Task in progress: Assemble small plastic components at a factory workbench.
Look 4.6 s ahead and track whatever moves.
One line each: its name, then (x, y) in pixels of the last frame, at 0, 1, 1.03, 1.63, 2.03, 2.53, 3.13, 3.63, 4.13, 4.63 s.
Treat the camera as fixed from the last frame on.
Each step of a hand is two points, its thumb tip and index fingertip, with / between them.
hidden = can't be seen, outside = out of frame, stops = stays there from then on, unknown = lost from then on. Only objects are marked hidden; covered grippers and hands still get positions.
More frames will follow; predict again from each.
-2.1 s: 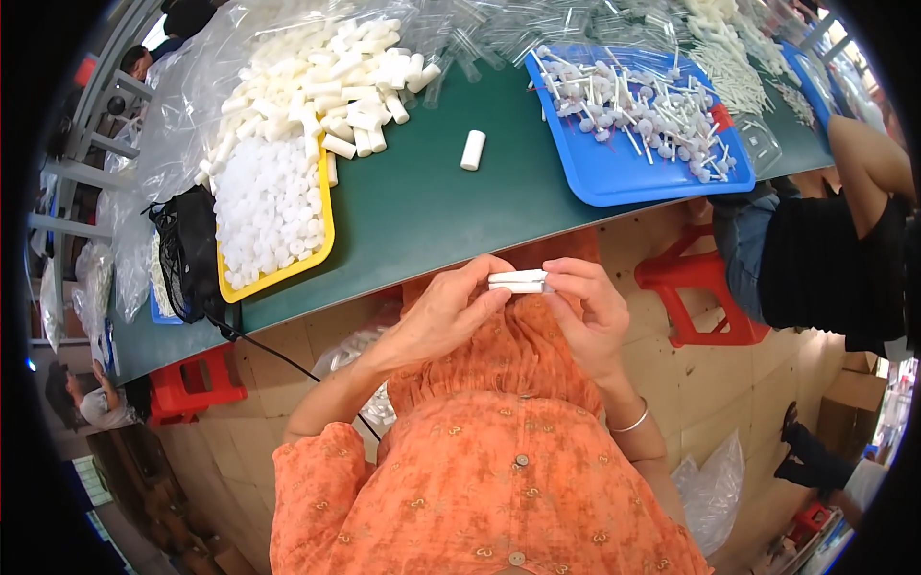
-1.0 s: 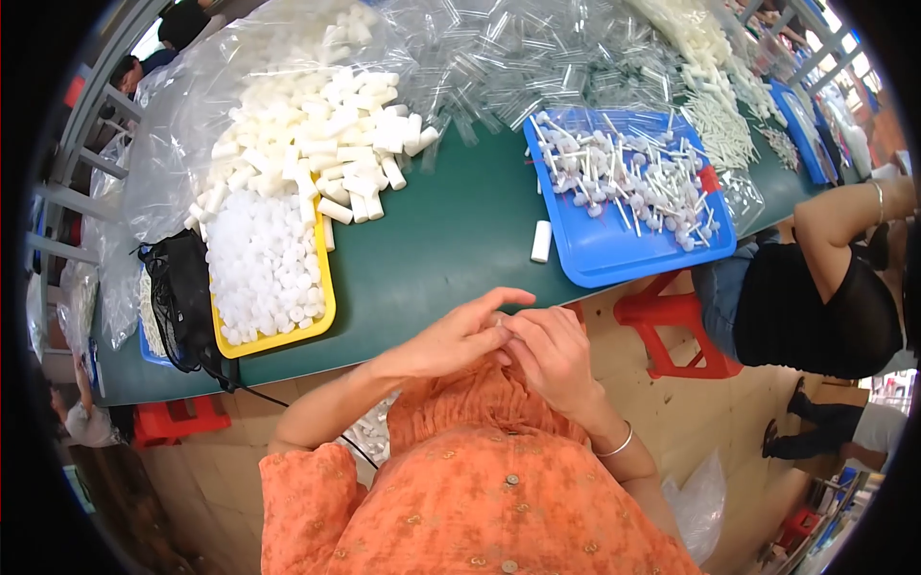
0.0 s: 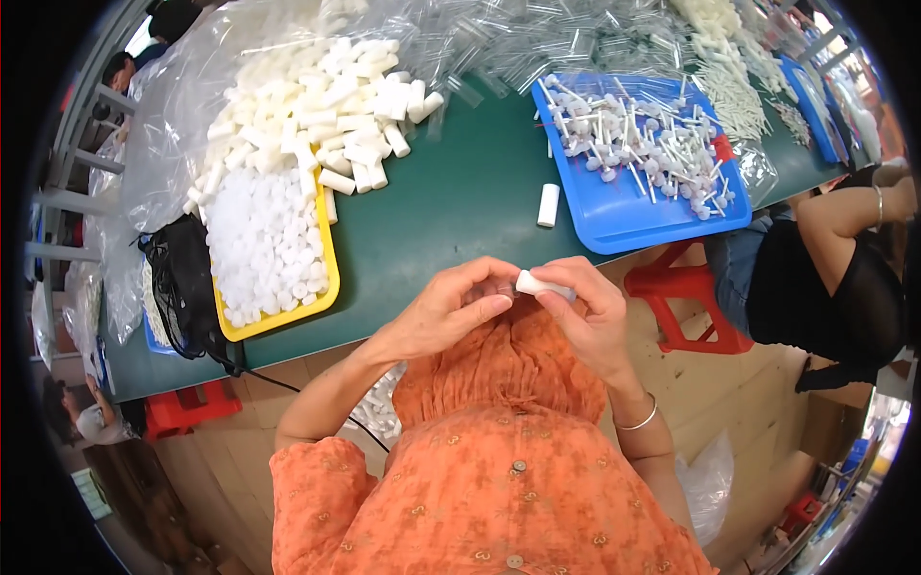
white foam cylinder: (538, 286) (508, 318) (504, 315) (510, 331) (525, 318) (533, 317) (529, 322) (519, 339) (521, 345) (482, 356)
plastic cap with white stick: (568, 295) (527, 316) (521, 313) (525, 328) (528, 300) (531, 295) (530, 301) (519, 315) (526, 320) (486, 332)
clear plastic tube: (499, 289) (494, 321) (491, 318) (503, 333) (525, 323) (532, 319) (529, 325) (518, 342) (520, 347) (482, 359)
left hand: (505, 300)/(517, 278) (498, 319)/(510, 306) (500, 319)/(512, 307) (517, 335)/(522, 333) (524, 307)/(530, 300) (518, 296)/(538, 297) (518, 298)/(535, 302) (510, 323)/(528, 318) (520, 329)/(532, 325) (480, 341)/(492, 336)
right hand: (546, 296)/(541, 273) (528, 326)/(522, 296) (522, 328)/(515, 299) (531, 334)/(520, 313) (532, 322)/(510, 324) (546, 301)/(526, 319) (538, 308)/(526, 332) (526, 370)/(540, 305) (521, 362)/(533, 310) (487, 389)/(489, 322)

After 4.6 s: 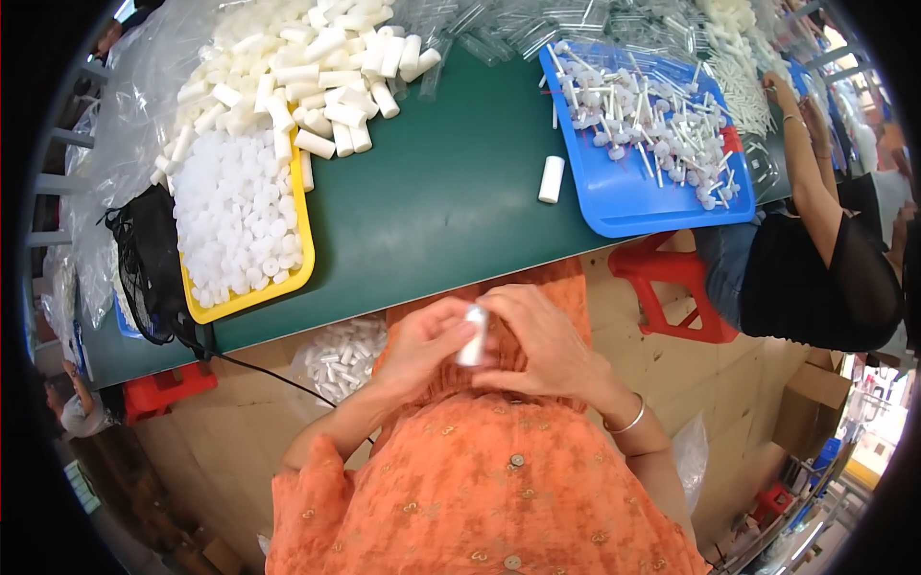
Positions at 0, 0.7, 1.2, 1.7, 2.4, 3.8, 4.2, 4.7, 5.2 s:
white foam cylinder: (551, 180) (551, 180) (507, 185) (502, 229) (506, 286) (499, 254) (504, 238) (506, 235) (490, 226)
plastic cap with white stick: hidden (606, 148) (622, 172) (563, 218) (538, 245) (539, 236) (539, 226) (534, 242) (515, 239)
left hand: (471, 323)/(483, 317) (509, 254)/(490, 243) (499, 207)/(482, 184) (477, 237)/(490, 217) (491, 270)/(499, 248) (487, 267)/(495, 236) (487, 247)/(492, 218) (468, 241)/(486, 221) (477, 232)/(491, 214)
right hand: (478, 376)/(483, 304) (610, 161)/(619, 148) (626, 185)/(634, 169) (561, 236)/(568, 209) (545, 252)/(540, 233) (558, 243)/(545, 221) (552, 232)/(542, 210) (537, 248)/(539, 223) (508, 252)/(519, 224)

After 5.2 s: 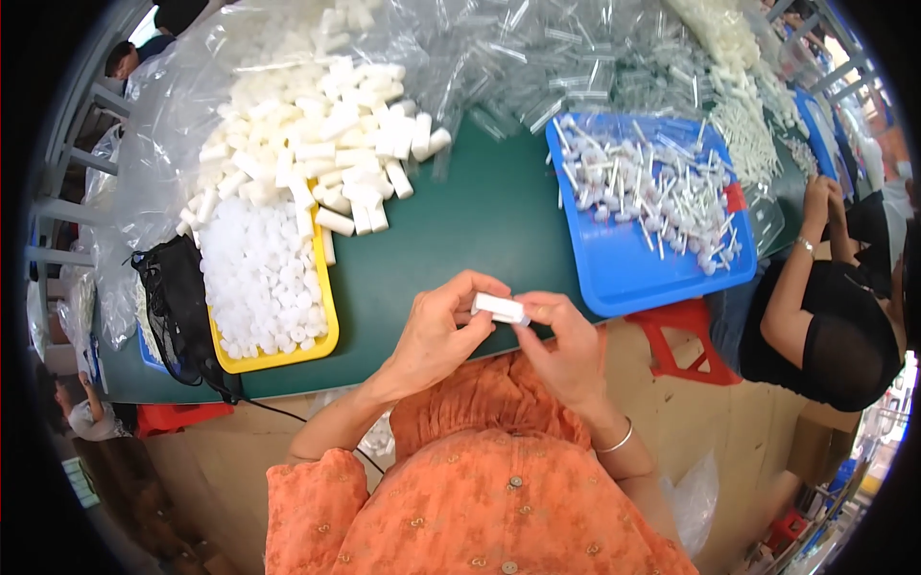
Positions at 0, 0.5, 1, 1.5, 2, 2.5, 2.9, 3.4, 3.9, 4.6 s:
white foam cylinder: (498, 308) (480, 308) (486, 313) (484, 310) (532, 315) (506, 337) (499, 371) (508, 372) (525, 367) (537, 357)
plastic cap with white stick: (521, 316) hidden hidden hidden (561, 325) (536, 334) (512, 370) (513, 368) (531, 349) (533, 339)
clear plastic tube: hidden hidden hidden hidden (497, 315) (486, 339) (499, 349) (513, 360) (524, 370) (537, 360)
left hand: (487, 310)/(500, 292) (523, 111)/(541, 92) (486, 143)/(519, 119) (479, 153)/(482, 134) (503, 328)/(525, 302) (487, 354)/(500, 332) (494, 368)/(495, 370) (511, 380)/(519, 379) (512, 354)/(526, 353) (520, 341)/(539, 342)
right hand: (515, 327)/(524, 305) (494, 320)/(496, 306) (495, 326)/(499, 307) (488, 319)/(494, 302) (540, 326)/(535, 305) (534, 352)/(533, 323) (517, 374)/(521, 365) (541, 375)/(541, 367) (540, 359)/(508, 362) (545, 342)/(526, 362)

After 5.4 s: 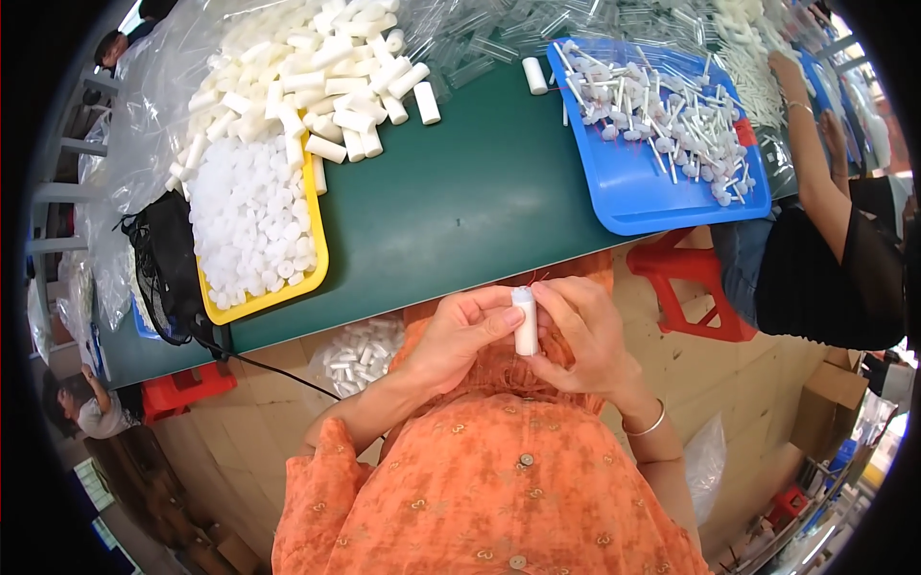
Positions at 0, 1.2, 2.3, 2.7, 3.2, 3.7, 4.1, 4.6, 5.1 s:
white foam cylinder: (534, 76) (534, 76) (503, 218) (507, 239) (501, 249) (493, 240) (499, 254) (545, 237) (511, 258)
plastic cap with white stick: hidden hidden (643, 185) (543, 246) (528, 254) (545, 251) (559, 249) (576, 246) (543, 255)
clear plastic tube: hidden hidden hidden hidden hidden hidden hidden (499, 238) (490, 261)
left hand: (515, 306)/(538, 299) (399, 385)/(406, 364) (483, 223)/(491, 202) (480, 249)/(492, 229) (468, 256)/(490, 232) (492, 249)/(504, 204) (472, 73)/(469, 66) (508, 253)/(520, 223) (494, 274)/(507, 254)
right hand: (530, 344)/(539, 284) (602, 123)/(605, 99) (638, 200)/(637, 172) (555, 253)/(545, 229) (535, 261)/(527, 235) (516, 250)/(521, 225) (511, 262)/(509, 242) (551, 252)/(543, 223) (529, 279)/(528, 246)

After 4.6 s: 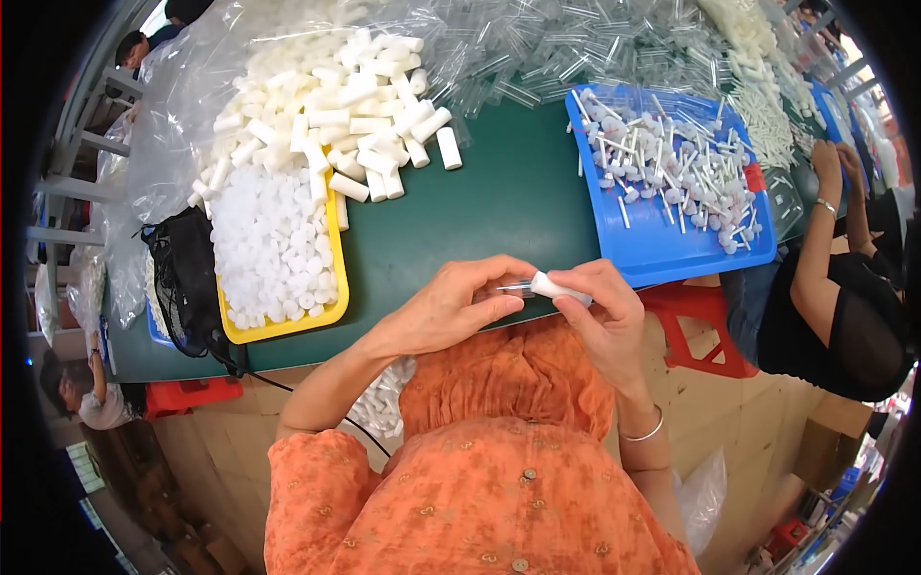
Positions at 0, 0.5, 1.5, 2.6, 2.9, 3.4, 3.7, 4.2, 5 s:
white foam cylinder: (555, 289) (522, 307) (543, 343) (534, 370) (531, 380) hidden hidden hidden hidden
plastic cap with white stick: (584, 299) (553, 306) (548, 324) (535, 342) (536, 355) hidden hidden hidden hidden
clear plastic tube: (512, 289) (503, 310) (542, 348) (534, 373) (530, 383) hidden hidden hidden hidden
left hand: (520, 304)/(533, 275) (506, 323)/(519, 303) (541, 328)/(553, 332) (521, 339)/(545, 337) (531, 360)/(550, 369) (390, 393)/(384, 380) (411, 408)/(413, 395) (472, 120)/(483, 112) (494, 284)/(494, 252)
right hand: (560, 303)/(555, 277) (538, 328)/(539, 298) (555, 338)/(528, 345) (538, 387)/(550, 341) (531, 398)/(546, 350) (673, 222)/(685, 217) (665, 196)/(682, 194) (702, 241)/(707, 234) (617, 311)/(624, 288)

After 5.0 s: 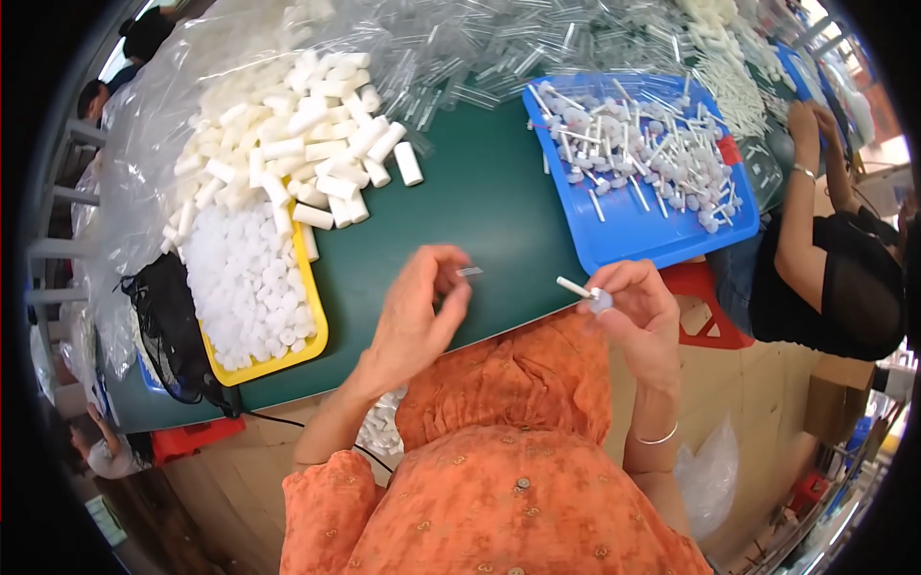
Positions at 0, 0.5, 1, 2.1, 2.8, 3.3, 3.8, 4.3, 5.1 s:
white foam cylinder: (407, 162) (411, 163) (542, 304) (507, 312) (508, 318) (551, 292) (539, 333) (522, 349) (516, 371)
plastic cap with white stick: (593, 298) (561, 310) (571, 306) (538, 315) (534, 318) (580, 301) (568, 333) (550, 346) (526, 362)
clear plastic tube: (466, 272) hidden hidden hidden hidden hidden (499, 330) (498, 345) (511, 369)
left hand: (471, 297)/(468, 264) (412, 171)/(388, 176) (520, 304)/(524, 303) (479, 320)/(490, 304) (495, 326)/(503, 305) (487, 301)/(488, 254) (511, 349)/(513, 318) (510, 360)/(511, 334) (513, 364)/(511, 367)
right hand: (601, 313)/(606, 289) (571, 326)/(571, 296) (582, 307)/(566, 288) (557, 302)/(543, 301) (528, 318)/(548, 298) (548, 309)/(548, 286) (544, 337)/(536, 319) (531, 353)/(526, 333) (527, 368)/(527, 355)

